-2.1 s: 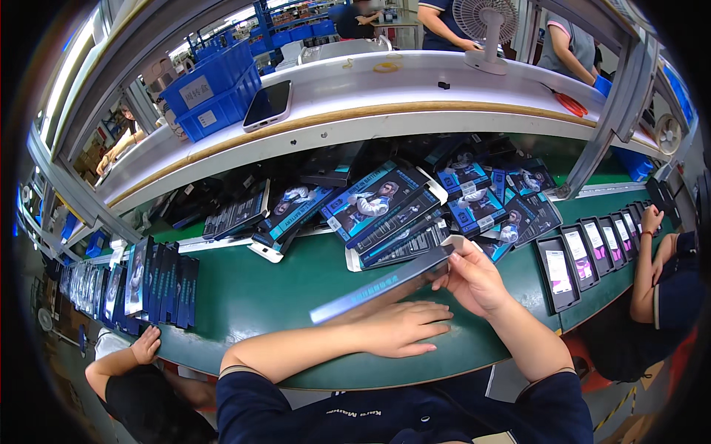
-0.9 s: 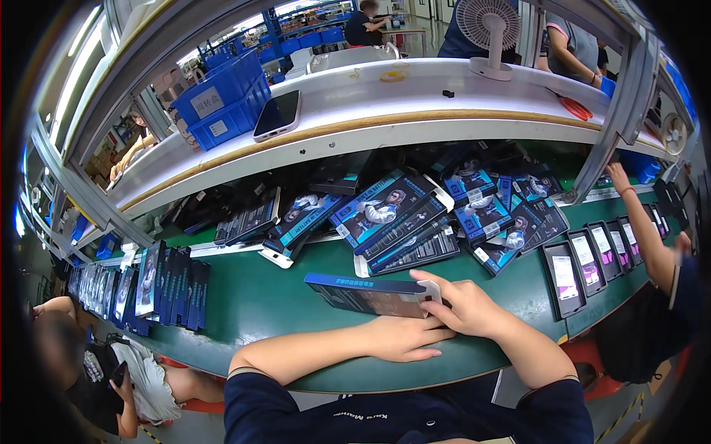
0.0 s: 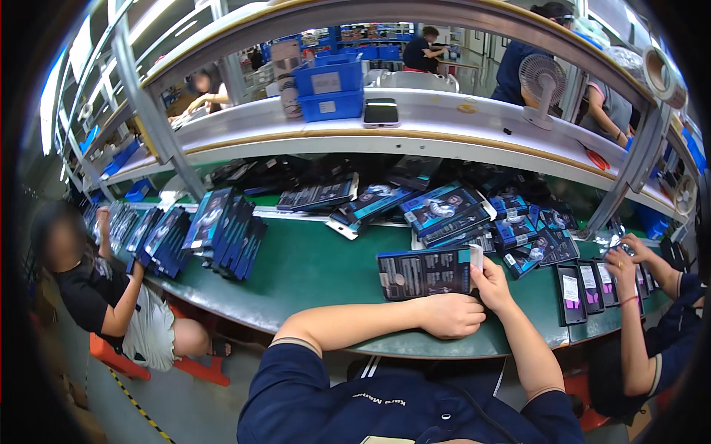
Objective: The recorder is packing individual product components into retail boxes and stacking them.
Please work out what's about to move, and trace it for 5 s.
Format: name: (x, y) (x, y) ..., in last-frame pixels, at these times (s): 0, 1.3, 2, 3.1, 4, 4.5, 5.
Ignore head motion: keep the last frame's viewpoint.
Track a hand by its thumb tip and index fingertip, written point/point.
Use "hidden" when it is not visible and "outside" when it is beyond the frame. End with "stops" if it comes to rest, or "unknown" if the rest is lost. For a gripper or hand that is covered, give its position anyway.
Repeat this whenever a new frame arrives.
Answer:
blue and black retail box: (428, 273) (425, 303) (453, 304) (453, 303) (411, 320) (344, 291) (344, 291)
blue and black retail box: (441, 208) (441, 208) (441, 208) (441, 208) (441, 208) (426, 270) (444, 332)
black tray with bagged component: (571, 293) (570, 288) (511, 305) (452, 303) hidden hidden hidden
black tray with bagged component: (590, 285) (590, 285) (590, 285) (590, 285) (590, 285) (590, 285) (581, 311)
left hand: (463, 333)/(473, 324) (446, 335)/(456, 288) (459, 343)/(467, 276) (466, 331)/(428, 293) (419, 359)/(404, 276) (417, 311)/(398, 259) (450, 341)/(458, 313)
right hand: (471, 267)/(466, 267) (564, 302)/(568, 304) (525, 311)/(530, 298) (472, 292)/(470, 284) (421, 280)/(428, 265) (449, 292)/(451, 273) (590, 322)/(597, 328)

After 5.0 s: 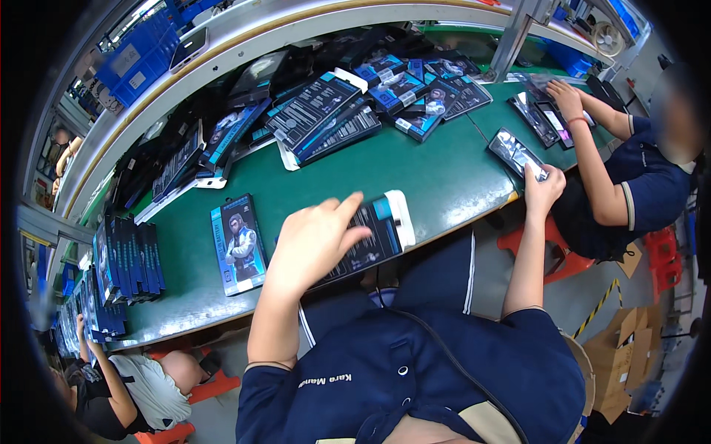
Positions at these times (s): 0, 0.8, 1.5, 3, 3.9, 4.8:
blue and black retail box: (361, 235) (352, 235) (347, 202) hidden hidden hidden
blue and black retail box: (314, 108) (314, 108) (314, 108) (317, 151) (370, 228) (353, 214)
black tray with bagged component: (518, 155) (447, 162) (340, 200) hidden hidden hidden
black tray with bagged component: (533, 119) (533, 119) (533, 119) (533, 119) (486, 193) (351, 193)
left hand: (370, 243)/(363, 208) (390, 265)/(342, 163) (400, 223)/(304, 177) (288, 240)/(234, 201) (400, 259)/(388, 182) (400, 241)/(286, 172)
right hand: (533, 166)/(545, 170) (468, 173)/(485, 135) (379, 200)/(377, 184) (328, 206)/(318, 166) (509, 190)/(520, 169) (366, 213)/(363, 146)

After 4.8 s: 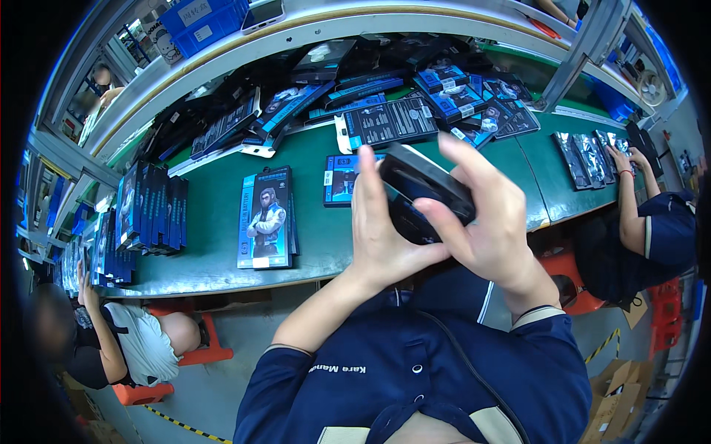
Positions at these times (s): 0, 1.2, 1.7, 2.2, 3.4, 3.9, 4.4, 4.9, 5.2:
blue and black retail box: (417, 205) (276, 195) (257, 225) (257, 225) (257, 225) (257, 225) (257, 225) hidden hidden
blue and black retail box: (353, 180) (372, 179) (424, 244) (419, 224) (413, 210) (395, 202) (381, 229) (253, 225) (253, 225)
blue and black retail box: (387, 122) (387, 122) (387, 122) (387, 122) (387, 122) (387, 122) (387, 122) (367, 178) (366, 234)
black tray with bagged component: (571, 161) (571, 161) (564, 156) (539, 215) (420, 178) hidden hidden hidden hidden
left hand: (445, 242)/(355, 151) (315, 239)/(263, 185) (404, 262)/(413, 230) (434, 257)/(442, 192) (450, 242)/(360, 152) (383, 189)/(355, 170) (404, 280)/(369, 180) (331, 256)/(324, 186) (376, 280)/(405, 220)
right hand: (429, 207)/(442, 144) (388, 209)/(388, 160) (551, 165)/(558, 163) (554, 219)/(565, 206) (438, 226)/(448, 194) (423, 197)/(441, 182) (385, 174)/(391, 144) (399, 189)/(384, 177) (569, 162)/(575, 160)

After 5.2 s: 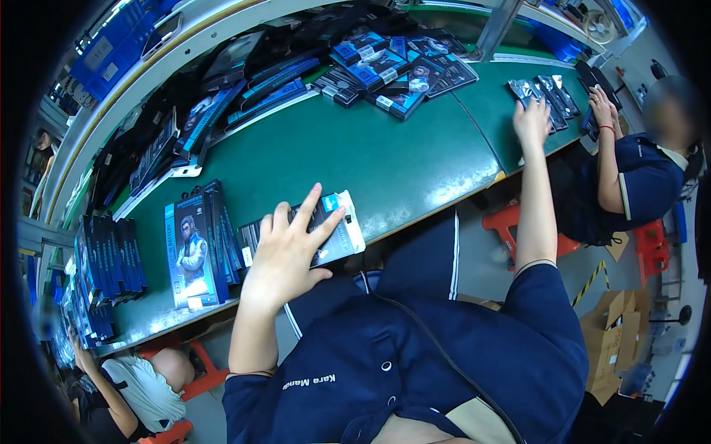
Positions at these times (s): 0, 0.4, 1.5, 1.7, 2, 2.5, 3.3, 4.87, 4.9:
blue and black retail box: (302, 233) (318, 232) (330, 231) (328, 217) (356, 203) (343, 212) (331, 234) (295, 209) (283, 206)
black tray with bagged component: (527, 102) (520, 155) (440, 185) (448, 185) (431, 170) (425, 175) (427, 182) hidden hidden
left hand: (327, 276)/(339, 208) (359, 259)/(355, 199) (369, 253)/(363, 192) (363, 237)/(340, 174) (384, 237)/(333, 145) (378, 252)/(328, 158) (376, 256)/(320, 148) (337, 276)/(284, 187) (328, 267)/(257, 189)
right hand: (513, 107)/(519, 103) (533, 160)/(536, 165) (466, 174)/(472, 164) (473, 177)/(477, 157) (463, 165)/(464, 131) (466, 163)/(472, 131) (492, 162)/(530, 88) (304, 155)/(307, 112) (298, 151)/(295, 105)

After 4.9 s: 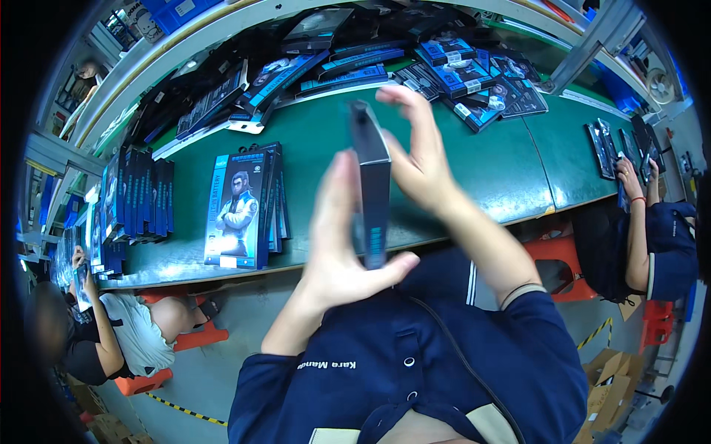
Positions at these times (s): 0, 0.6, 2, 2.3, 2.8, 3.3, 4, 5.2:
blue and black retail box: (371, 183) (238, 194) stops
blue and black retail box: hidden (416, 126) (438, 208) (420, 223) (396, 225) (418, 192) (407, 180) (406, 202)
blue and black retail box: hidden (494, 138) (464, 146) stops
black tray with bagged component: (600, 149) (600, 149) (503, 195) (515, 171) (500, 171) (437, 164) hidden hidden
left hand: (393, 257)/(348, 158) (420, 193)/(388, 133) (443, 254)/(445, 158) (430, 270)/(425, 161) (419, 259)/(391, 115) (458, 225)/(351, 121) (388, 156)/(350, 128) (399, 264)/(386, 163)
right hand: (391, 133)/(402, 87) (456, 177)/(458, 160) (524, 212)/(529, 169) (534, 201)/(564, 154) (551, 188)/(602, 114) (446, 208)/(457, 175) (423, 187)/(424, 172) (440, 158)/(459, 124)

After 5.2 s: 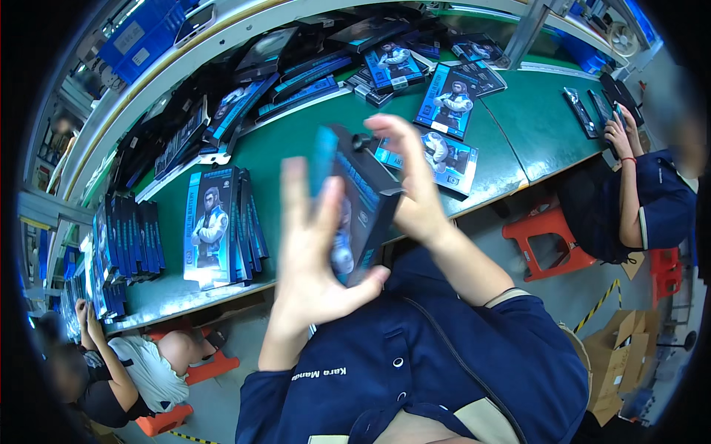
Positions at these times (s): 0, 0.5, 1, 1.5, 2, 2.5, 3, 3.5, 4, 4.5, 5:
blue and black retail box: (353, 205) (202, 231) (202, 231) (202, 231) (202, 231) (202, 231) (202, 231) (202, 231) (202, 231) hidden hidden
blue and black retail box: (433, 158) (348, 154) (376, 191) (340, 201) (359, 216) (339, 222) (357, 175) (349, 181) (285, 187) (184, 231) hidden
bunch of blue retail boxes: hidden hidden hidden hidden hidden hidden (520, 121) (520, 121) (520, 121) (512, 116) (153, 252)
black tray with bagged component: (580, 112) (580, 112) (578, 112) (564, 151) (409, 185) (399, 181) (261, 177) hidden hidden hidden hidden
left hand: (363, 266)/(326, 173) (378, 214)/(342, 164) (367, 256)/(382, 246) (381, 232)/(379, 176) (395, 254)/(356, 151) (395, 252)/(358, 140) (395, 197)/(317, 166) (334, 172)/(308, 166) (323, 250)/(254, 172) (231, 237)/(169, 200) (131, 221)/(143, 201)
right hand: (383, 156)/(397, 118) (458, 167)/(467, 177) (571, 120)/(580, 126) (570, 165)/(576, 165) (451, 174)/(445, 143) (474, 158)/(482, 69) (379, 165)/(374, 146) (368, 179)/(399, 156) (460, 120)/(485, 79) (514, 132)/(515, 97) (219, 236)/(221, 143)

